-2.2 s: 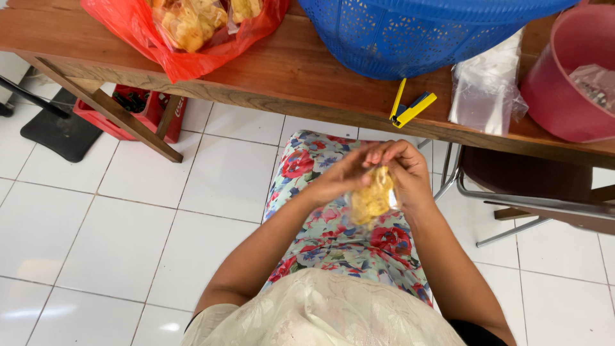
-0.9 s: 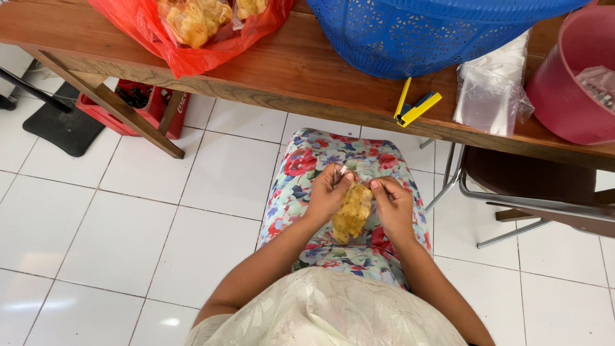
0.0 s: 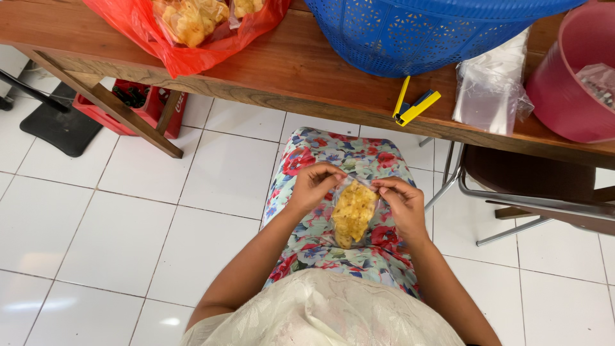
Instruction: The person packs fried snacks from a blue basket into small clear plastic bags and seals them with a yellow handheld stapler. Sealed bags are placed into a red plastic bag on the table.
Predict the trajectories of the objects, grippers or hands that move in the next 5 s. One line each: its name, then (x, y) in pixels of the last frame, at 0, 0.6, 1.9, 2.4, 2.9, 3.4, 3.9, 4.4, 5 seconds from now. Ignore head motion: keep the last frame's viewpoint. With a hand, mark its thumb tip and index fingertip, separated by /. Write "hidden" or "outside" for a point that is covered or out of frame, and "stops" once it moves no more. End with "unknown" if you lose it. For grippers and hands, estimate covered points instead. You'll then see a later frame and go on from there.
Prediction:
left hand: (342, 178)/(344, 176) (350, 186)/(345, 182) (362, 187)/(362, 181) (368, 188)/(366, 184) (370, 184)/(367, 181) (363, 185)/(360, 177) (357, 184)/(353, 181) (356, 182)/(354, 182) (361, 188)/(363, 184)
right hand: (382, 189)/(376, 183) (377, 191)/(377, 188) (388, 195)/(386, 190) (373, 193)/(372, 193) (373, 191)/(371, 194) (365, 188)/(365, 190) (384, 189)/(380, 186) (389, 192)/(383, 188) (371, 191)/(370, 185)

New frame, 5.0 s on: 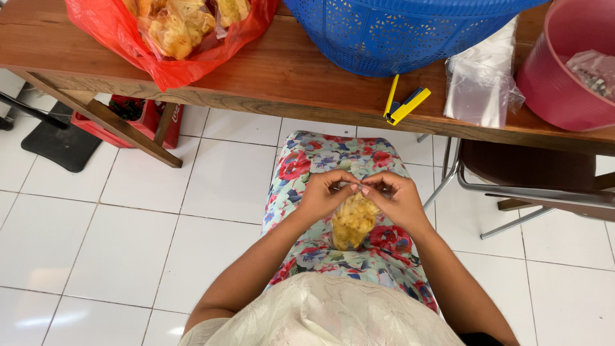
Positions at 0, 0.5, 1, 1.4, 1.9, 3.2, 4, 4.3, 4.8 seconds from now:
small clear bag of fried snacks: (354, 219) (351, 221) (352, 219) (355, 220) (354, 223) (350, 228) (387, 232) stops
yellow handheld stapler: (406, 106) (406, 106) (406, 106) (406, 106) (406, 106) (392, 129) (412, 207) (412, 208) (407, 209)
left hand: (355, 187)/(357, 183) (350, 189)/(351, 186) (351, 190)/(351, 184) (355, 194)/(356, 187) (350, 198)/(352, 186) (351, 204)/(352, 202) (382, 226)/(380, 220) (383, 230)/(381, 223) (385, 230)/(381, 225)
right hand: (365, 190)/(364, 184) (364, 199)/(362, 195) (380, 201)/(382, 197) (372, 200)/(372, 188) (369, 202)/(366, 200) (374, 136)/(394, 118) (442, 173)/(416, 189) (430, 171)/(414, 190) (432, 172)/(408, 195)

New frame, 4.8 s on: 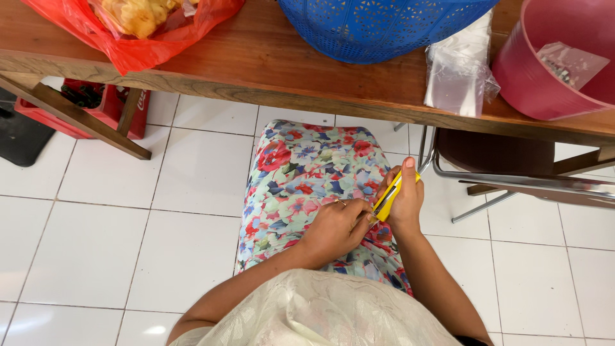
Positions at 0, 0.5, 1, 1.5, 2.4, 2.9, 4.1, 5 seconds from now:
small clear bag of fried snacks: (371, 222) (366, 222) (361, 223) (364, 224) (357, 222) (360, 224) (362, 225) (352, 194)
yellow handheld stapler: (390, 196) (386, 196) (406, 183) (387, 191) (379, 190) (380, 186) (374, 184) (399, 159)
left hand: (369, 218)/(365, 213) (368, 218)/(367, 210) (358, 208)/(360, 202) (359, 207)/(357, 205) (372, 219)/(362, 207) (354, 204)/(353, 200) (358, 209)/(353, 197) (354, 193)/(351, 167)
right hand: (414, 159)/(390, 182) (396, 160)/(387, 184) (432, 152)/(406, 168) (406, 155)/(387, 171) (394, 153)/(382, 177) (396, 149)/(380, 170) (389, 144)/(377, 169) (423, 132)/(403, 140)

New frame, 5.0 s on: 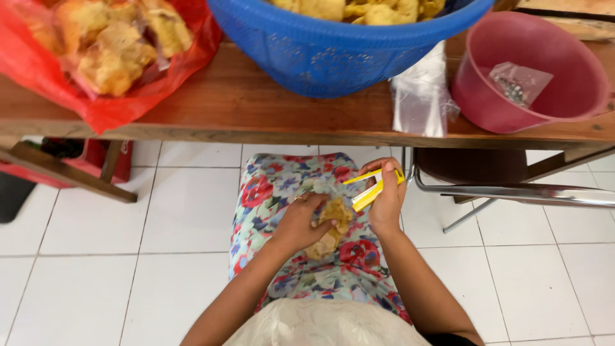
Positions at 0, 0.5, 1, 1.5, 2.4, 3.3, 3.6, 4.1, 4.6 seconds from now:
small clear bag of fried snacks: (329, 228) (339, 202) stops
yellow handheld stapler: (371, 189) (372, 178) (366, 188) (382, 178) (376, 168) (375, 184) (364, 195) stops
clear plastic staple pouch: (519, 84) (519, 84) (519, 84) (519, 84) (519, 84) (519, 84) (504, 120) (526, 133) (529, 140)
left hand: (333, 224)/(328, 198) (348, 195)/(342, 187) (363, 187)/(364, 176) (378, 175)/(378, 163) (373, 161)/(370, 158) (366, 186)/(364, 175) (358, 192)/(354, 184) stops
right hand: (390, 162)/(373, 170) (394, 177)/(384, 168) (366, 190)/(366, 174) (383, 186)/(387, 181) (405, 182)/(407, 175) (506, 79)/(499, 72) (490, 99)/(475, 94) (492, 102)/(484, 101) (493, 118)/(488, 114)

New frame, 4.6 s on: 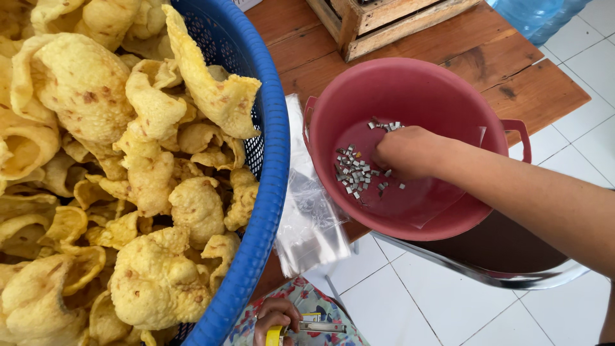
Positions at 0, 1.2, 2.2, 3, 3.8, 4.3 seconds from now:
yellow handheld stapler: (298, 330) outside outside outside outside outside
small strip of staples: hidden (392, 178) outside outside hidden hidden
left hand: (290, 330)/(285, 315) outside outside outside outside outside
right hand: (396, 173)/(389, 169) (403, 198)/(398, 166) outside outside (292, 336)/(272, 338) (288, 345)/outside

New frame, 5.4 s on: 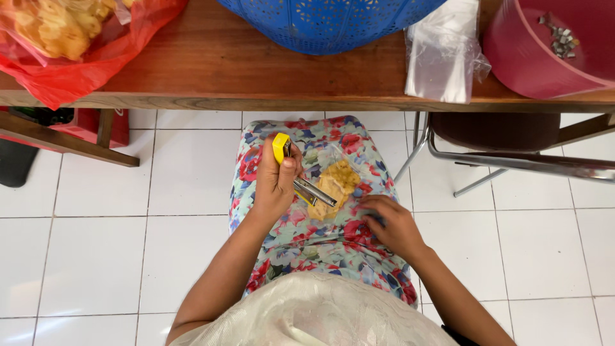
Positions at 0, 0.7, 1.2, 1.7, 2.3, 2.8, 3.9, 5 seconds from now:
yellow handheld stapler: (298, 179) (304, 185) (308, 190) (316, 193) (313, 195) (313, 195) (362, 200) (340, 183)
small strip of staples: hidden hidden (366, 189) (364, 200) (333, 202) (338, 206) hidden hidden
left hand: (289, 157)/(294, 152) (298, 166)/(301, 161) (304, 170)/(308, 165) (318, 188)/(311, 175) (318, 190)/(312, 176) (312, 184)/(308, 172) (374, 216)/(369, 189) (340, 182)/(334, 178)
right hand: (366, 218)/(365, 207) (369, 206)/(368, 202) (371, 196)/(370, 189) (367, 203)/(370, 193) (342, 210)/(343, 201) (348, 217)/(346, 202) (349, 205)/(345, 228) (382, 205)/(352, 185)

